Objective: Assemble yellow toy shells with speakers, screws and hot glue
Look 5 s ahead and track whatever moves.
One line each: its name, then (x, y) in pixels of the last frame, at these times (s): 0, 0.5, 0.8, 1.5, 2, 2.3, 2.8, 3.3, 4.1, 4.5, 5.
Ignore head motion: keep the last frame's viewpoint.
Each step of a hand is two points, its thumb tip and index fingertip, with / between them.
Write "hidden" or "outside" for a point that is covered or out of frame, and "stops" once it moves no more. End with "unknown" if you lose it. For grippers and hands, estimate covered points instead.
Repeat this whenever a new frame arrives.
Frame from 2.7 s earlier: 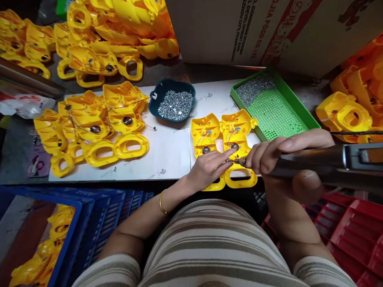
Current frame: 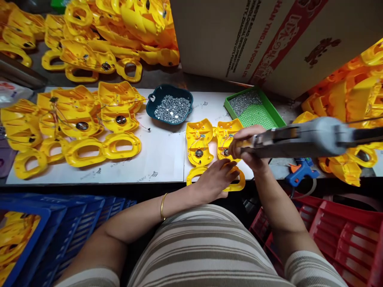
grey electric screwdriver: hidden (308, 167) (295, 167) (293, 166) (303, 155) (290, 157) (280, 157) (280, 158) (278, 154) (265, 140) (271, 146)
left hand: (227, 192)/(239, 174) (176, 115)/(178, 109) (177, 113)/(178, 114) (170, 106)/(171, 107) (207, 159)/(208, 156) (210, 165)/(210, 163) (213, 167)/(212, 165) (212, 168)/(210, 169) (207, 167)/(198, 148) (209, 169)/(195, 144) (209, 169)/(194, 144)

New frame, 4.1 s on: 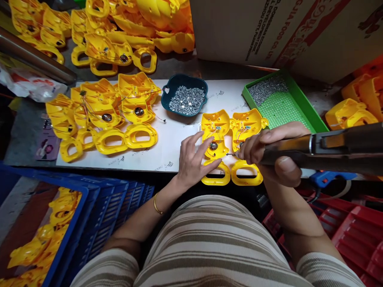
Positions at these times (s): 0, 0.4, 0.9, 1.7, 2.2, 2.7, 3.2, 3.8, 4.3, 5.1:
grey electric screwdriver: (323, 151) (294, 133) (307, 140) (331, 152) (321, 158) (327, 161) (317, 175) (317, 171) (302, 168) (274, 133)
left hand: (222, 160)/(214, 140) (224, 163)/(211, 136) (224, 163)/(210, 135) (220, 154)/(211, 131) (190, 103)/(192, 103) (189, 98)/(190, 97) (226, 170)/(226, 168) (226, 171)/(230, 166) (229, 175)/(231, 175) (224, 162)/(208, 138)
right hand: (276, 162)/(266, 143) (242, 148)/(239, 133) unknown

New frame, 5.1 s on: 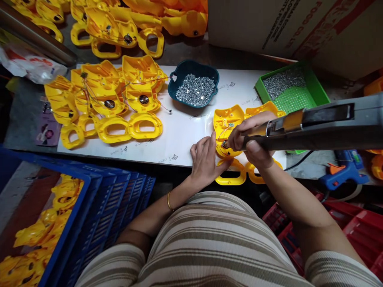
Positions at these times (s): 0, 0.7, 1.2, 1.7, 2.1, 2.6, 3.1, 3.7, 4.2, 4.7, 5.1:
grey electric screwdriver: (314, 128) (304, 127) hidden hidden outside outside stops
blue hot glue gun: (342, 173) (342, 173) (342, 173) (342, 173) (342, 173) (356, 170) (348, 172) (299, 188) (297, 188) (293, 184) (294, 184)
yellow toy shell with speaker: (262, 140) (262, 140) (262, 140) (267, 141) (253, 146) (243, 152) (238, 154) (232, 158) (230, 156) stops
yellow toy shell with speaker: (228, 144) (228, 146) (226, 143) (227, 138) (222, 130) (220, 119) (217, 120) stops
left hand: (231, 158)/(215, 132) (230, 155)/(219, 133) (224, 155)/(213, 130) (243, 185)/(256, 171) (220, 168)/(229, 168) (195, 152)/(217, 155) unknown
right hand: (248, 146)/(244, 128) (232, 150)/(236, 146) (360, 217)/(341, 179) outside (367, 127)/(355, 119) (362, 180)/(365, 183) (362, 187)/(350, 185) (288, 204)/(282, 190) (297, 197)/(278, 189) (292, 193)/(275, 192) (289, 195)/(278, 202)

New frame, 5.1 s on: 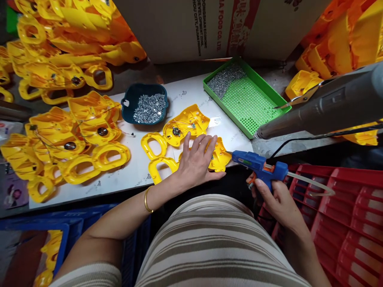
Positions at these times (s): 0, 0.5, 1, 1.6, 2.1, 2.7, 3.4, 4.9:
blue hot glue gun: (262, 167) (262, 168) (262, 168) (263, 159) (234, 129) (233, 129) (235, 129) (317, 206)
left hand: (223, 172)/(216, 138) (223, 172)/(216, 138) (222, 171)/(216, 138) (217, 174)/(211, 138) (209, 132)/(197, 102) (210, 132)/(199, 103) (211, 134)/(200, 103) (206, 125)/(197, 98)
right hand: (255, 180)/(251, 190) (254, 179)/(252, 188) (254, 182)/(254, 190) (255, 172)/(244, 175) (229, 142)/(227, 145) (228, 141)/(229, 148) (229, 142)/(236, 153) (285, 196)/(269, 176)

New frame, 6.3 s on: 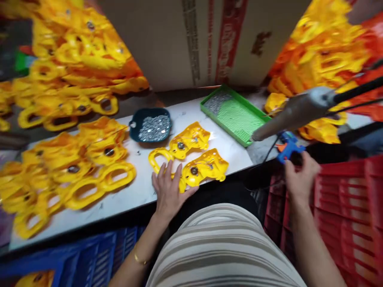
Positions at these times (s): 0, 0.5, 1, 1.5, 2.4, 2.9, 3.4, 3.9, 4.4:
left hand: (192, 186)/(181, 165) (195, 190)/(181, 170) (187, 173)/(185, 164) (187, 170)/(187, 169) (185, 172)/(185, 166) (188, 174)/(189, 171) (191, 175)/(193, 168) (208, 165)/(209, 164) (210, 164)/(212, 164)

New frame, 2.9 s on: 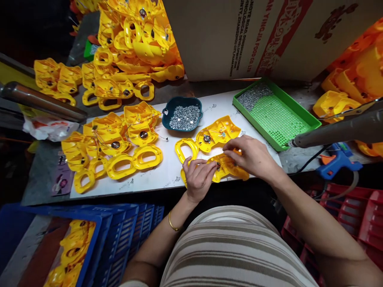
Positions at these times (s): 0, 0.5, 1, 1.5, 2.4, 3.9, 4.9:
yellow toy shell with speaker: (218, 167) (219, 166) (219, 167) (219, 167) (217, 168) (215, 181) (211, 169)
left hand: (215, 167)/(217, 163) (218, 168)/(221, 162) (237, 161)/(238, 161) (240, 161)/(242, 162) (241, 159)/(239, 161) (241, 173)/(238, 159) (199, 155)/(198, 153)
right hand: (228, 152)/(225, 153) (250, 157)/(247, 155) (252, 156)/(249, 156) (252, 158)/(247, 158) (254, 160)/(245, 152) (239, 169)/(235, 165) (206, 131)/(204, 134)

